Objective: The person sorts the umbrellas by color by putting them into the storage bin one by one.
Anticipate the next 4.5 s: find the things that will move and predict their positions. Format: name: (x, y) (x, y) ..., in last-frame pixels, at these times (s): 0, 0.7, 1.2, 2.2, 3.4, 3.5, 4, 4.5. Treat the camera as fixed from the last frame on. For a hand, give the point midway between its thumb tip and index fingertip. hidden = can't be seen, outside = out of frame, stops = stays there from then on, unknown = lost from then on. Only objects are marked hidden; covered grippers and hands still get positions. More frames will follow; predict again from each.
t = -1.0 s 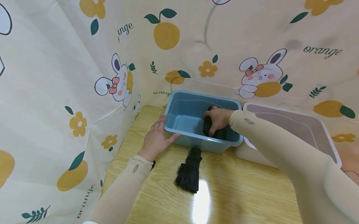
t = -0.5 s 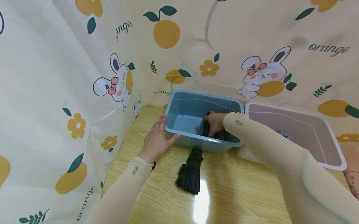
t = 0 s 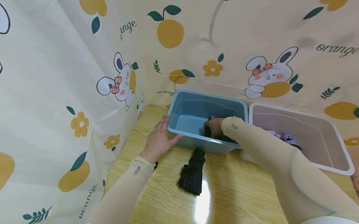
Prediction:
right hand: (209, 134) (213, 132) (223, 124) (250, 196) (225, 201) (221, 198) (204, 181) (195, 178)

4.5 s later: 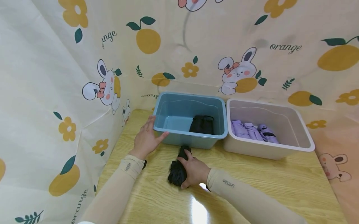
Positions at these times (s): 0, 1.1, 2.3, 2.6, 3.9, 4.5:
black folded umbrella: (179, 168) (179, 167) (179, 167) (179, 166) (208, 148) (199, 111)
right hand: (182, 171) (181, 171) (181, 172) (182, 171) (210, 154) (201, 115)

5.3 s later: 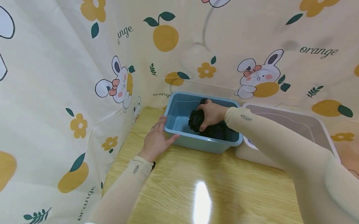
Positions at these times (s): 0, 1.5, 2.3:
black folded umbrella: (198, 117) (191, 126) (196, 126)
right hand: (201, 119) (195, 131) (216, 119)

